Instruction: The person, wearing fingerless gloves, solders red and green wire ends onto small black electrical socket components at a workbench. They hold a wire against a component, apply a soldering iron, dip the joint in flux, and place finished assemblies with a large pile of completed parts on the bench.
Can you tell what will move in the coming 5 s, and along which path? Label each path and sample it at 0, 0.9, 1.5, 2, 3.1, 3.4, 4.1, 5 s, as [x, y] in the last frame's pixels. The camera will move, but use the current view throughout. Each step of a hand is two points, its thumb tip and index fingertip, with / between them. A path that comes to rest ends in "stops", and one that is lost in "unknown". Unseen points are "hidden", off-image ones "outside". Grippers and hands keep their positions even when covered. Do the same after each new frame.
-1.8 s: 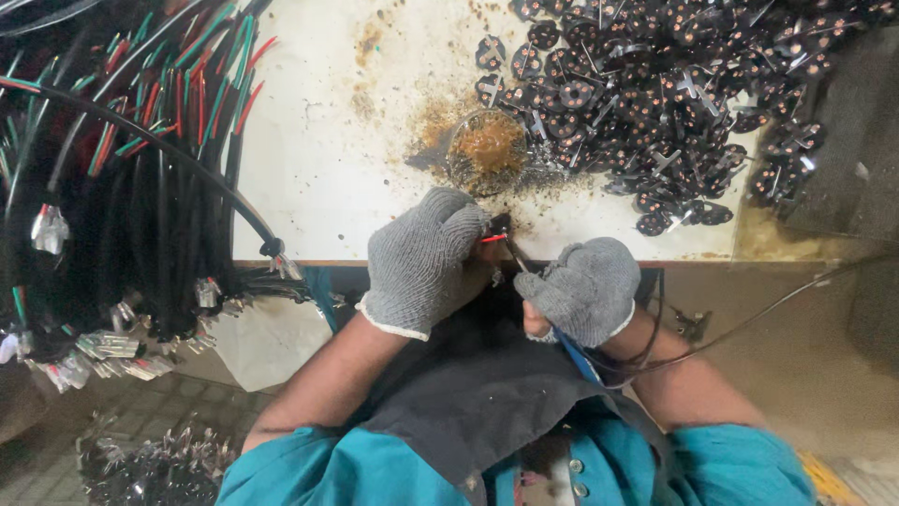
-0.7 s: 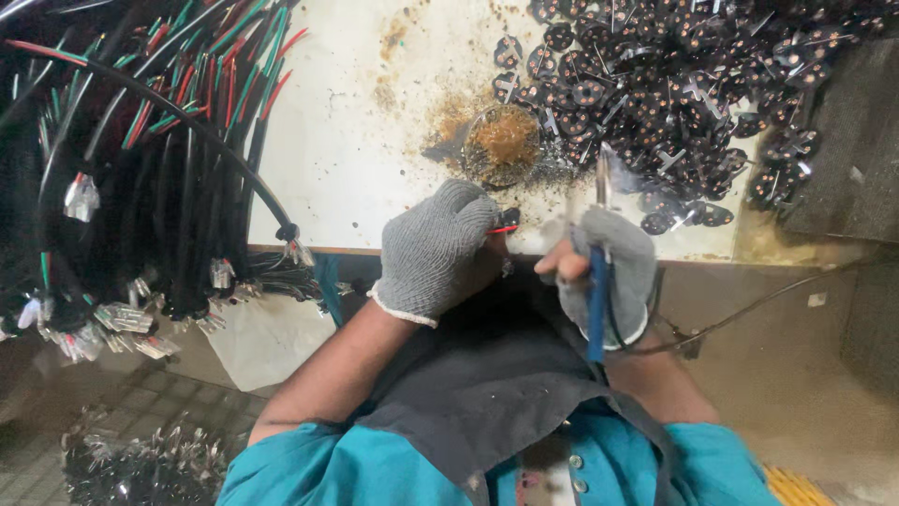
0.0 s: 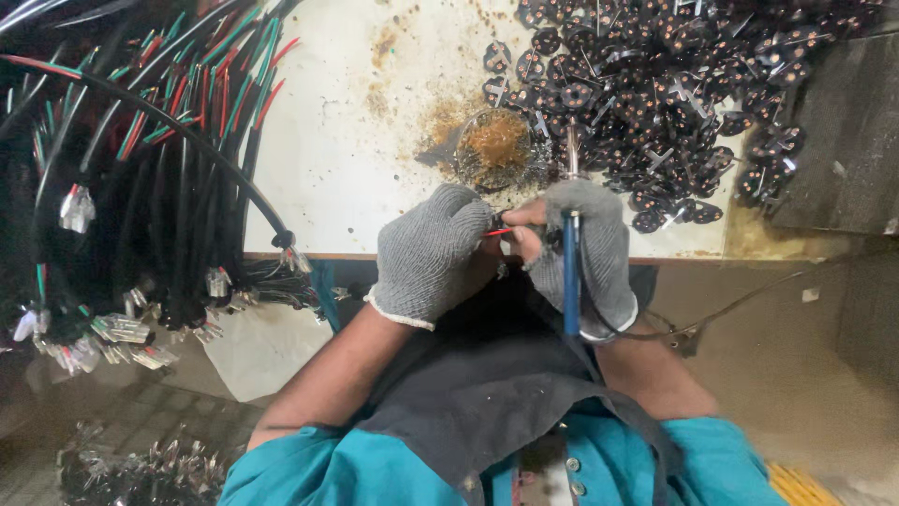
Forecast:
blue-handled soldering iron: [572, 232] [582, 245] [597, 238] [602, 234] [592, 269] [597, 265] [597, 250] [578, 264]
black cable with red and green wires: [494, 233] [496, 240] [511, 242] [452, 259] [481, 265] [482, 266] [412, 233] [405, 140]
round black socket disc: [501, 218] [506, 224] [524, 224] [530, 229] [481, 227] [477, 223] hidden [422, 82]
left hand: [493, 242]/[483, 228] [477, 264]/[483, 246] [546, 360]/[547, 323] unknown
right hand: [511, 236]/[513, 217] [507, 237]/[517, 233] [520, 250]/[527, 248] [526, 257]/[533, 246] [518, 279]/[525, 272] [523, 282]/[533, 274] [533, 240]/[533, 238] [518, 250]/[523, 238]

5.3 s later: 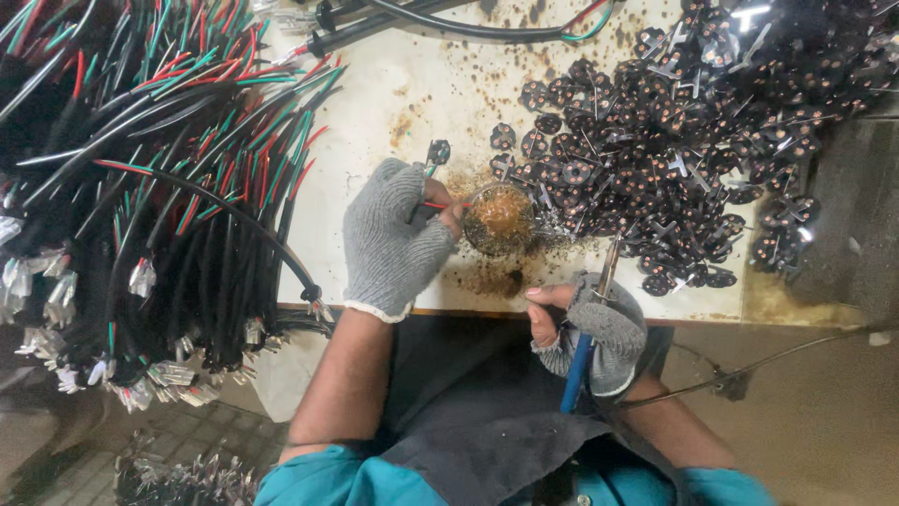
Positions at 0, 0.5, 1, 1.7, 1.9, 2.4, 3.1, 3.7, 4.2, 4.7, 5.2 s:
blue-handled soldering iron: [591, 323] [588, 322] [604, 342] [562, 309] [561, 309] [567, 320] [564, 369] [567, 360] [562, 364] [565, 362] [602, 323]
black cable with red and green wires: [427, 204] [427, 205] [480, 335] [501, 291] [497, 289] [499, 285] stops
round black socket disc: [438, 152] [438, 151] [522, 303] [505, 281] [504, 281] [508, 279] stops
left hand: [454, 211]/[439, 208] [450, 208]/[437, 205] [504, 357]/[488, 350] [487, 315]/[486, 292] [489, 306]/[486, 289] [495, 291]/[491, 286] [495, 299]/[491, 290] [497, 293]/[490, 287] stops
right hand: [532, 306]/[537, 293] [534, 303]/[537, 293] [516, 334]/[526, 297] [523, 299]/[526, 286] [519, 304]/[524, 287] [517, 338]/[533, 292] [527, 345]/[541, 363] [544, 354]/[541, 340] [535, 341]/[552, 363] [551, 354]/[541, 344] [549, 322]/[557, 314]

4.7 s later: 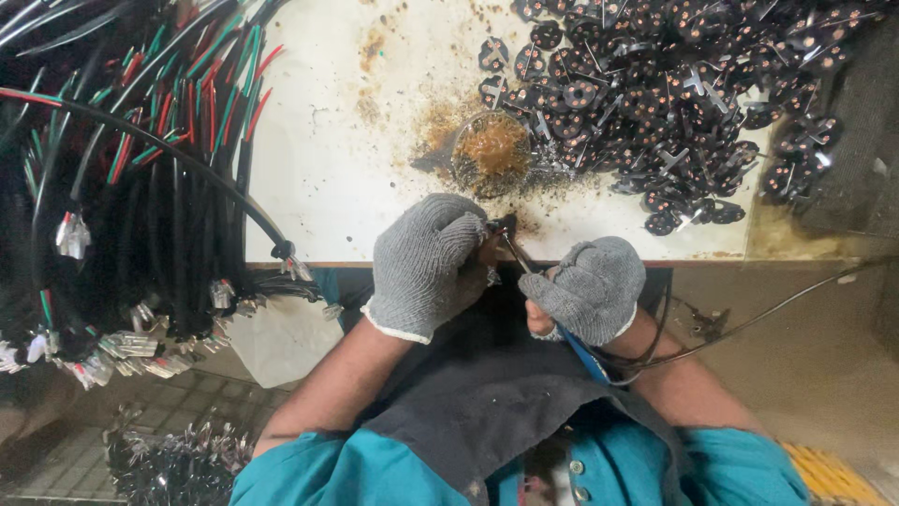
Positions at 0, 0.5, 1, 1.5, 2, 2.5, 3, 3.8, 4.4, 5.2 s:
blue-handled soldering iron: [555, 312] [598, 267] [565, 246] [563, 260] [554, 269] [578, 274] [646, 227] [583, 270] [595, 280] [582, 248]
black cable with red and green wires: [490, 231] [493, 227] [491, 229] [491, 230] [486, 235] [433, 267] hidden hidden hidden hidden
round black socket disc: hidden hidden hidden hidden hidden hidden hidden [502, 250] [502, 264] [514, 221]
left hand: [489, 240]/[481, 234] [485, 236]/[479, 231] [484, 243]/[481, 234] [483, 244]/[480, 238] [478, 248]/[477, 236] [416, 286]/[411, 263] [519, 313]/[523, 294] [484, 282]/[514, 247] [487, 279]/[486, 260] [452, 295]/[464, 284]
right hand: [540, 304]/[530, 295] [543, 268]/[550, 261] [520, 239]/[509, 223] [523, 246]/[516, 233] [528, 246]/[504, 241] [524, 248]/[534, 245] [593, 197]/[600, 175] [519, 266]/[525, 256] [537, 278]/[529, 259] [542, 236]/[529, 219]

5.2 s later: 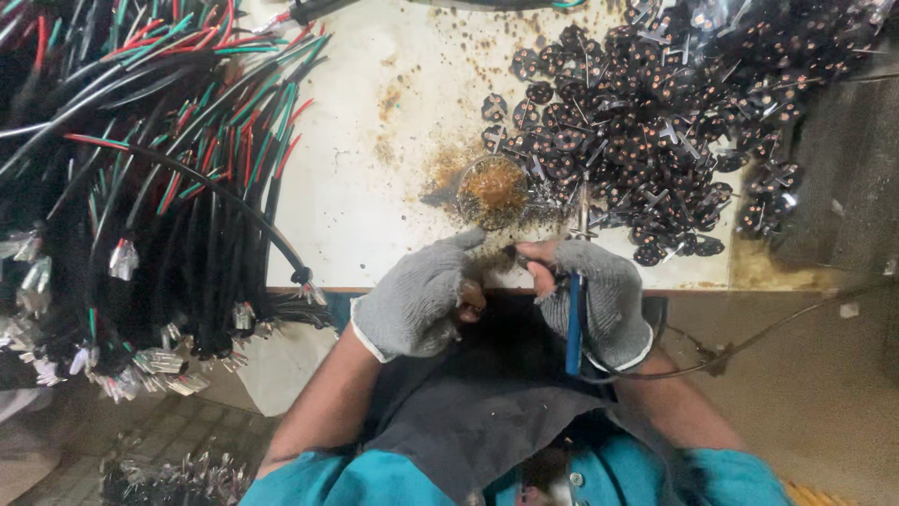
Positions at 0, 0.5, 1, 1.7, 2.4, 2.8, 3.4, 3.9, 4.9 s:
blue-handled soldering iron: [577, 278] [566, 294] [578, 273] [576, 284] [591, 309] [602, 306] [607, 296] [590, 299] [567, 287]
black cable with red and green wires: [199, 177] [199, 177] [199, 177] [403, 286] [489, 325] [487, 329] [481, 322] [473, 317] [402, 235]
left hand: [457, 321]/[468, 310] [470, 335]/[478, 313] [485, 296]/[494, 266] [408, 286]/[412, 262] [512, 338]/[507, 324] [513, 340]/[506, 331] [518, 329]/[506, 318] [504, 318]/[495, 313] [457, 217]/[438, 217]
right hand: [540, 267]/[527, 251] [535, 269]/[522, 252] [524, 265]/[546, 261] [505, 279]/[528, 261] [515, 325]/[524, 314] [538, 326]/[538, 317] [533, 330]/[548, 318] [519, 325]/[522, 303] [515, 281]/[535, 282]

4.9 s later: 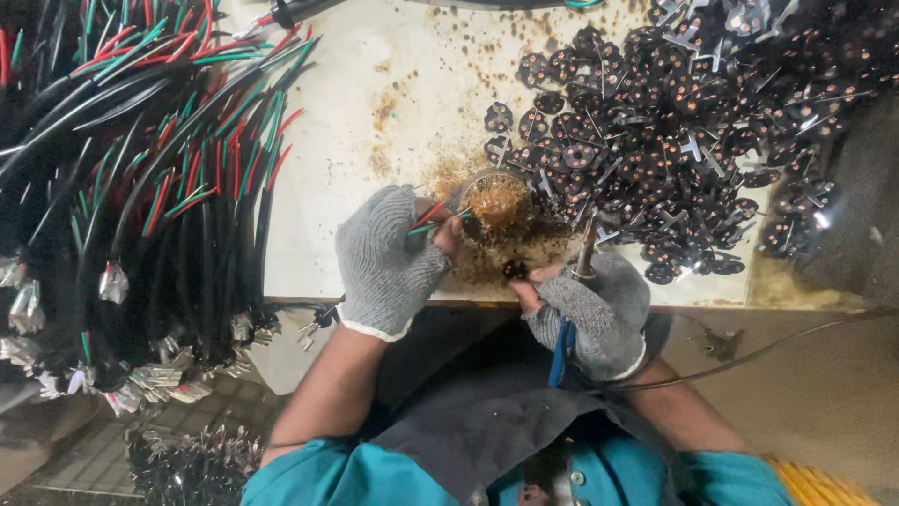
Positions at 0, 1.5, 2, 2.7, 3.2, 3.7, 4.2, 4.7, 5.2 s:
blue-handled soldering iron: [575, 298] [554, 294] [589, 332] [567, 339] [566, 336] [578, 338] [581, 345] [575, 346] [573, 339]
black cable with red and green wires: [400, 246] [417, 289] stops
left hand: [460, 223]/[440, 222] [474, 300]/[470, 279] [487, 299]/[483, 281] [500, 285]/[480, 282] [501, 285]/[481, 281] [503, 283]/[482, 278] [506, 280]/[485, 278] stops
right hand: [521, 288]/[541, 293] [512, 282]/[522, 274] [548, 363]/[563, 299] [541, 317]/[554, 326] [540, 313]/[561, 325] [554, 327]/[553, 309] [554, 338]/[553, 316] [552, 329]/[550, 320] [540, 324]/[552, 334]

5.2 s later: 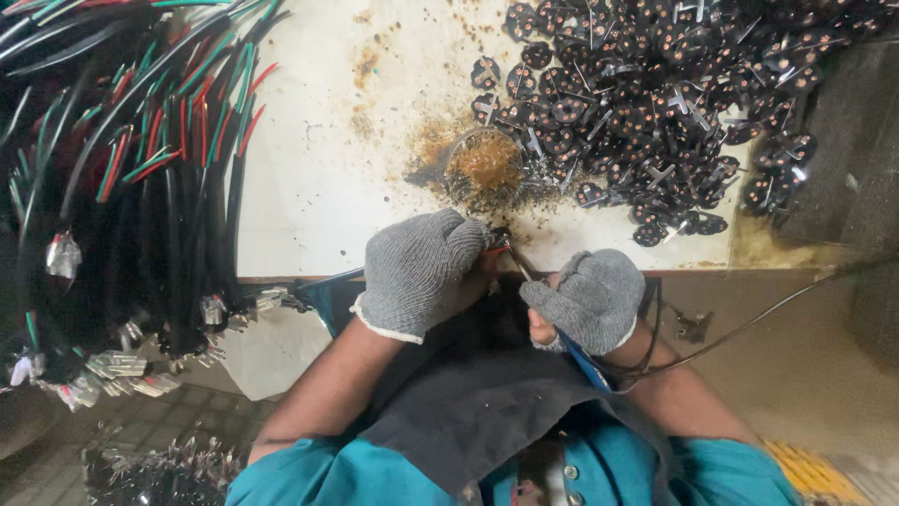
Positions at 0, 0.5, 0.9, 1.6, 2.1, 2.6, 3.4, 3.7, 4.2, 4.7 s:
blue-handled soldering iron: [556, 318] [575, 304] [564, 313] [584, 292] [584, 256] [620, 257] [573, 243] [595, 259] [619, 287] [600, 272]
black cable with red and green wires: [407, 263] [407, 258] [407, 257] [409, 258] [409, 258] [410, 260] [409, 259] [416, 275] [441, 285] [447, 291]
left hand: [496, 259]/[471, 253] [494, 244]/[472, 246] [489, 252]/[469, 248] [496, 249]/[474, 248] [493, 247]/[478, 242] [494, 255]/[473, 253] [492, 257]/[473, 250] [477, 281]/[479, 264] [486, 279]/[486, 274] [489, 287]/[484, 286]
right hand: [523, 304]/[536, 315] [543, 300]/[547, 287] [540, 306]/[539, 289] [549, 292]/[562, 272] [529, 253]/[526, 240] [544, 241]/[542, 227] [500, 247]/[509, 234] [508, 264]/[522, 260] [517, 281]/[528, 263] [513, 277]/[529, 278]

